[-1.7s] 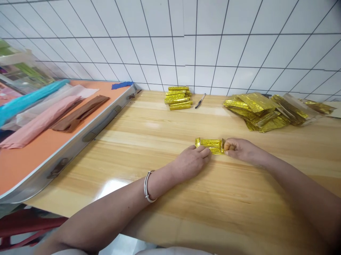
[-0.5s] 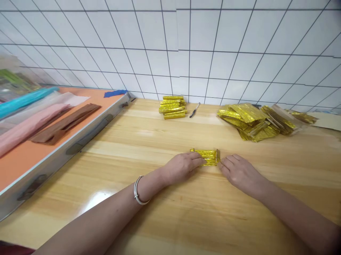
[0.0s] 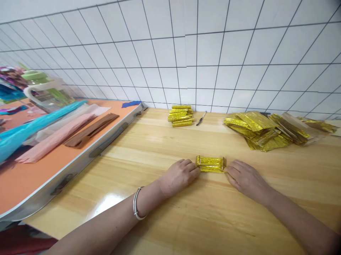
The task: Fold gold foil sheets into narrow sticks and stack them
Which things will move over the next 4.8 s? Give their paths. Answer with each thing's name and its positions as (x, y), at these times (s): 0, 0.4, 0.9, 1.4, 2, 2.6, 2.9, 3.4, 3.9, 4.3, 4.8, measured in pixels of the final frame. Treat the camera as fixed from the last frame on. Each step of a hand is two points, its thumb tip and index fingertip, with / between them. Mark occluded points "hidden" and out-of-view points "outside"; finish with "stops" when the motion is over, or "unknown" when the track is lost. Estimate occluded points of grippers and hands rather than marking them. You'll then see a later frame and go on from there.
gold foil sheet: (211, 164) (211, 165) (210, 168) (209, 170) (209, 170) (210, 168) (210, 169) (210, 169) (209, 169) (210, 171) (211, 173)
left hand: (195, 174)/(198, 173) (195, 171)/(200, 172) (193, 172)/(197, 173) (192, 173)/(196, 173) (194, 175)/(199, 175) (194, 164)/(193, 165) (194, 165)/(195, 167) (195, 163)/(194, 164) (195, 164)/(193, 165) (192, 168)/(194, 170) (187, 174)/(195, 174)
right hand: (229, 173)/(226, 173) (227, 177)/(226, 174) (229, 176)/(227, 178) (227, 183)/(225, 181) (230, 180)/(224, 179) (226, 170)/(228, 173) (228, 170)/(226, 173) (226, 170)/(225, 172) (226, 169)/(225, 169) (229, 173)/(228, 174) (234, 177)/(227, 175)

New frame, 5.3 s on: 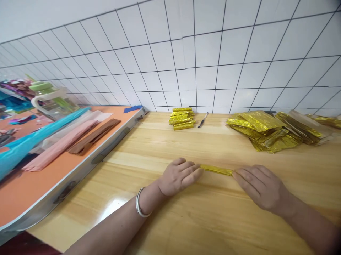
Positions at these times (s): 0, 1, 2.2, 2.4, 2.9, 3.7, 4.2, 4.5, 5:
gold foil sheet: (216, 170) (216, 184) (212, 184) (213, 183) (217, 186) (218, 185) (222, 185) (222, 185) (227, 192)
left hand: (192, 175)/(203, 173) (206, 197)/(207, 195) (211, 209)/(218, 190) (206, 199)/(213, 187) (205, 184)/(204, 185) (208, 185)/(200, 180) (207, 181)/(205, 182) (210, 184)/(206, 185) (217, 191)/(216, 191)
right hand: (246, 183)/(232, 179) (237, 211)/(231, 193) (220, 212)/(214, 184) (226, 212)/(218, 185) (240, 204)/(229, 192) (232, 190)/(232, 185) (242, 189)/(242, 194) (238, 191)/(234, 189) (232, 194)/(230, 195)

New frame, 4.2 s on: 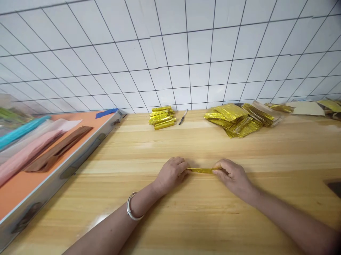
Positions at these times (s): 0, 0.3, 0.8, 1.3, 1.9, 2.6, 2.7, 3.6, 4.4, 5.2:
gold foil sheet: (201, 170) (202, 170) (205, 175) (203, 148) (196, 143) (198, 146) (199, 146) (200, 143) (199, 142) (197, 143)
left hand: (189, 169)/(187, 172) (191, 172)/(188, 174) (197, 176)/(197, 176) (200, 147)/(200, 149) (192, 140)/(193, 144) (194, 143)/(196, 147) (195, 143)/(196, 148) (192, 141)/(193, 145) (191, 140)/(191, 144) (189, 141)/(191, 144)
right hand: (216, 170)/(217, 174) (214, 172)/(212, 171) (210, 176)/(208, 177) (206, 146)/(210, 152) (201, 142)/(201, 146) (204, 144)/(205, 148) (205, 145)/(205, 147) (206, 139)/(206, 143) (206, 138)/(209, 144) (202, 142)/(204, 147)

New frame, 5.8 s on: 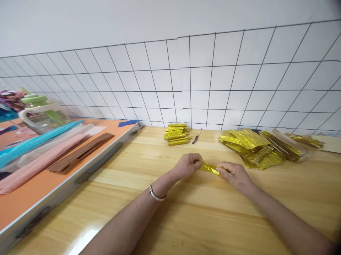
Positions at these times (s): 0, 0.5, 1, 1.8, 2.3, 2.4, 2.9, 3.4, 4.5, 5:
left hand: (201, 163)/(201, 167) (200, 164)/(202, 167) (199, 162)/(201, 164) (198, 160)/(198, 164) (200, 160)/(198, 164) (202, 161)/(200, 163) (202, 161)/(202, 161) (203, 161)/(201, 167) (205, 171)/(206, 170) (206, 172)/(208, 169)
right hand: (218, 169)/(219, 174) (218, 169)/(218, 173) (219, 169)/(219, 174) (219, 169)/(218, 173) (220, 167)/(221, 174) (221, 167)/(222, 173) (220, 168)/(214, 164) (218, 168)/(214, 167) stops

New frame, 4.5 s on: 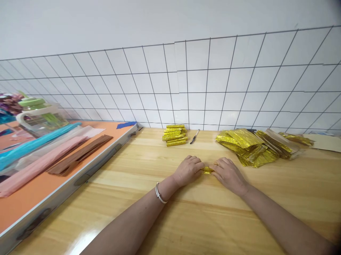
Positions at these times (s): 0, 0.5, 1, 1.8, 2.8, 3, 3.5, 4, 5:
gold foil sheet: (207, 170) (207, 169) (207, 170) (208, 165) (207, 178) (207, 188) (206, 191) stops
left hand: (202, 170)/(203, 169) (203, 171)/(205, 167) (204, 171)/(207, 167) (200, 169)/(201, 164) (195, 184)/(196, 185) (192, 192)/(193, 196) (192, 196)/(194, 197) (192, 191)/(193, 193) (199, 204)/(199, 205)
right hand: (213, 172)/(210, 167) (215, 171)/(210, 166) (215, 170)/(210, 168) (213, 172)/(212, 164) (224, 184)/(218, 183) (226, 196)/(219, 194) (223, 198)/(219, 198) (223, 195)/(223, 200) (224, 196)/(221, 196)

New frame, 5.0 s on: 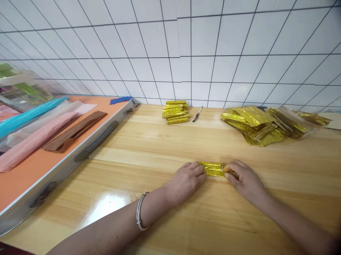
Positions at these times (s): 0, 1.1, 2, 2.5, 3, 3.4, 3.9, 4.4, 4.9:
gold foil sheet: (212, 169) (212, 169) (206, 173) (210, 168) (210, 169) (210, 168) (210, 169) (210, 170) (209, 162)
left hand: (204, 180)/(203, 181) (202, 206)/(206, 181) (206, 178)/(210, 164) (210, 171)/(217, 160) (210, 171)/(217, 159) (209, 170)/(219, 160) (209, 171)/(219, 161) (209, 172)/(219, 162) (207, 161)/(210, 163)
right hand: (229, 174)/(226, 173) (226, 199)/(219, 181) (219, 184)/(212, 182) (222, 160)/(219, 155) (225, 157)/(222, 159) (231, 159)/(225, 160) (228, 165)/(219, 158) (227, 166)/(219, 157) (225, 168)/(217, 158)

